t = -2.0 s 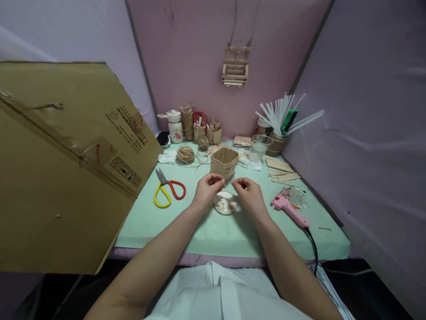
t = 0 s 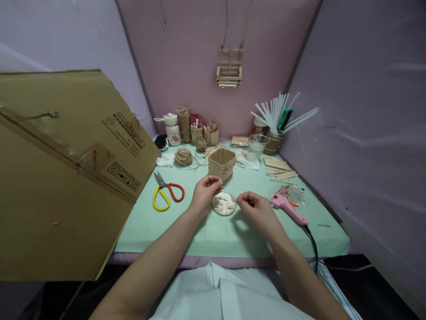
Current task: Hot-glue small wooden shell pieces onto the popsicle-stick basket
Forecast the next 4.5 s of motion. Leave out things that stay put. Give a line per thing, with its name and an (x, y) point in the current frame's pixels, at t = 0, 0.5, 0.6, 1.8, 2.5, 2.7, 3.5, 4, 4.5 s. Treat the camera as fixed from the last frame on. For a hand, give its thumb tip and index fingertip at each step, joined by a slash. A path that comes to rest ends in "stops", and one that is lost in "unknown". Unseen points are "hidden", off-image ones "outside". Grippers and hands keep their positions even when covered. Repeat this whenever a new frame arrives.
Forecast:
pink hot glue gun: (283, 204) (283, 204) (283, 204) (282, 201) (317, 182) (295, 176) (244, 194) stops
small wooden shell piece: (221, 184) (221, 185) (221, 186) (199, 171) (204, 174) (206, 175) (211, 178) (214, 179) (215, 179)
small wooden shell piece: (236, 201) (233, 227) stops
left hand: (225, 181)/(219, 180) (225, 182)/(220, 182) (225, 182)/(220, 182) (201, 171)/(197, 169) (205, 171)/(201, 171) (207, 172)/(204, 172) (212, 176)/(209, 175) (214, 177)/(212, 176) (215, 178)/(213, 176)
right hand: (237, 199)/(236, 203) (239, 221)/(236, 227) (241, 218)/(238, 224) (278, 205)/(285, 205) (314, 188)/(298, 185) (299, 183)/(282, 182) (247, 197)/(235, 200) (247, 197)/(234, 202) (248, 197)/(235, 203)

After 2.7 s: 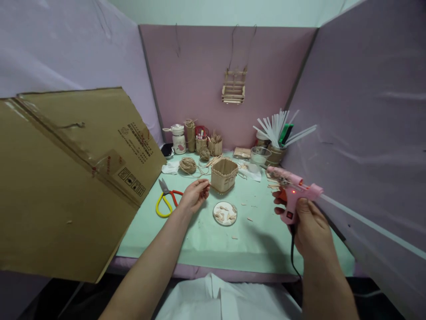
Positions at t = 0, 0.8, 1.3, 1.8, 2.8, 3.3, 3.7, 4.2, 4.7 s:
pink hot glue gun: (294, 189) (245, 204) (244, 203) (244, 204) (244, 204) (242, 204) (267, 202) (281, 216) (281, 216)
small wooden shell piece: (210, 184) (214, 187) (217, 188) (218, 188) (217, 188) (216, 188) (215, 187) (220, 191) (221, 194)
small wooden shell piece: (234, 238) (234, 238) (234, 238) (234, 238) (234, 238) (234, 238) (234, 238) (234, 238) (231, 227)
left hand: (210, 181)/(207, 181) (215, 185)/(212, 183) (217, 187)/(215, 185) (218, 187)/(216, 186) (218, 187)/(216, 186) (217, 186)/(215, 184) (217, 185)/(214, 185) (222, 191)/(220, 190) (224, 192)/(222, 192)
right hand: (298, 196)/(282, 194) (248, 207)/(236, 210) (248, 207)/(236, 212) (249, 207)/(237, 213) (249, 207)/(239, 216) (247, 208)/(239, 218) (267, 208)/(266, 205) (264, 219)/(260, 218) (234, 224)/(232, 229)

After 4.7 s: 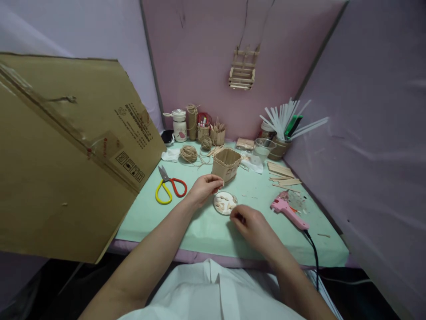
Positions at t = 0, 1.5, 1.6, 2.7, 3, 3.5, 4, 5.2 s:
small wooden shell piece: (231, 216) (224, 180) stops
right hand: (235, 214)/(232, 218) (224, 179)/(224, 180) (224, 179)/(224, 181) (225, 179)/(224, 181) stops

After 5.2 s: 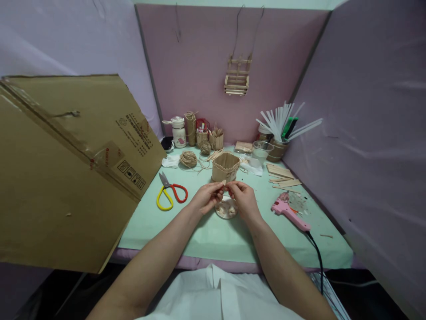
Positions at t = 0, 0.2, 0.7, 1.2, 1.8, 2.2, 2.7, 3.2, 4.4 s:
small wooden shell piece: (224, 183) (223, 183) (223, 183) (223, 183) (223, 183) (222, 182) (222, 186) (221, 185) (207, 171)
left hand: (225, 183)/(224, 185) (224, 184)/(224, 185) (225, 182)/(222, 184) (226, 182)/(223, 184) (227, 182)/(224, 184) (224, 181)/(223, 183) (226, 186)/(224, 187) (224, 183)/(222, 176) (209, 170)/(202, 167)
right hand: (228, 183)/(226, 187) (228, 184)/(226, 187) (227, 184)/(226, 187) (226, 185)/(225, 188) (225, 184)/(226, 190) (225, 185)/(227, 191) (223, 188)/(225, 193) (224, 189)/(225, 193) (280, 212)/(288, 208)

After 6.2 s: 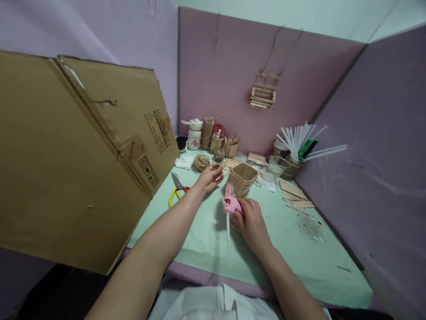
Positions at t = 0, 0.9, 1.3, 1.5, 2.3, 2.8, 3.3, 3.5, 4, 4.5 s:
pink hot glue gun: (232, 203) (258, 211) (257, 210) (257, 210) (265, 217) (288, 221) (280, 227) stops
small wooden shell piece: (222, 170) (222, 182) (222, 182) (222, 182) (225, 177) (229, 177) (229, 176) (231, 177) (232, 172) (232, 171)
left hand: (223, 167)/(218, 166) (230, 179)/(225, 175) (231, 181)/(225, 175) (230, 182)/(226, 176) (227, 175)/(225, 172) (233, 177)/(222, 171) (231, 177)/(223, 174) (231, 177)/(223, 174) (234, 174)/(229, 171) (234, 172)/(229, 169)
right hand: (235, 210)/(233, 200) (263, 219)/(242, 215) (262, 218)/(243, 216) (262, 219)/(243, 215) (271, 226)/(251, 228) (288, 225)/(289, 222) (254, 190)/(255, 178) (239, 181)/(240, 178) (245, 176)/(245, 176) (245, 175)/(245, 178)

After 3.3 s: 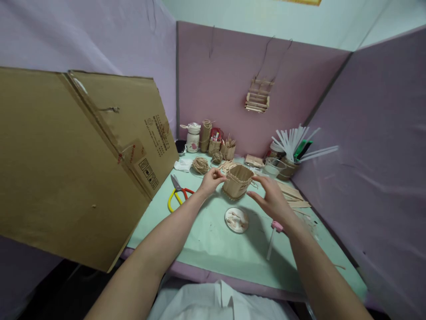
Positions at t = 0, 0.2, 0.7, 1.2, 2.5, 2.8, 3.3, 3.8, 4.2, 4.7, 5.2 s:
small wooden shell piece: (226, 178) (228, 178) (228, 174) (229, 173) (235, 179) (236, 179) (235, 177) (235, 178) hidden hidden hidden
left hand: (228, 179)/(220, 175) (228, 178)/(220, 175) (231, 175)/(225, 173) (230, 174)/(225, 170) (237, 179)/(233, 172) (238, 180)/(236, 173) (237, 176)/(234, 172) (237, 177)/(234, 173) (224, 165)/(222, 168) (218, 167)/(216, 169) (240, 186)/(241, 191)
right hand: (249, 191)/(250, 179) (236, 182)/(237, 179) (241, 177)/(241, 178) (241, 176)/(241, 179) (245, 180)/(243, 181) (245, 181)/(244, 182) (246, 179)/(244, 180) (246, 179)/(244, 180) (244, 176)/(243, 177) (238, 184)/(237, 175) (271, 200)/(270, 207)

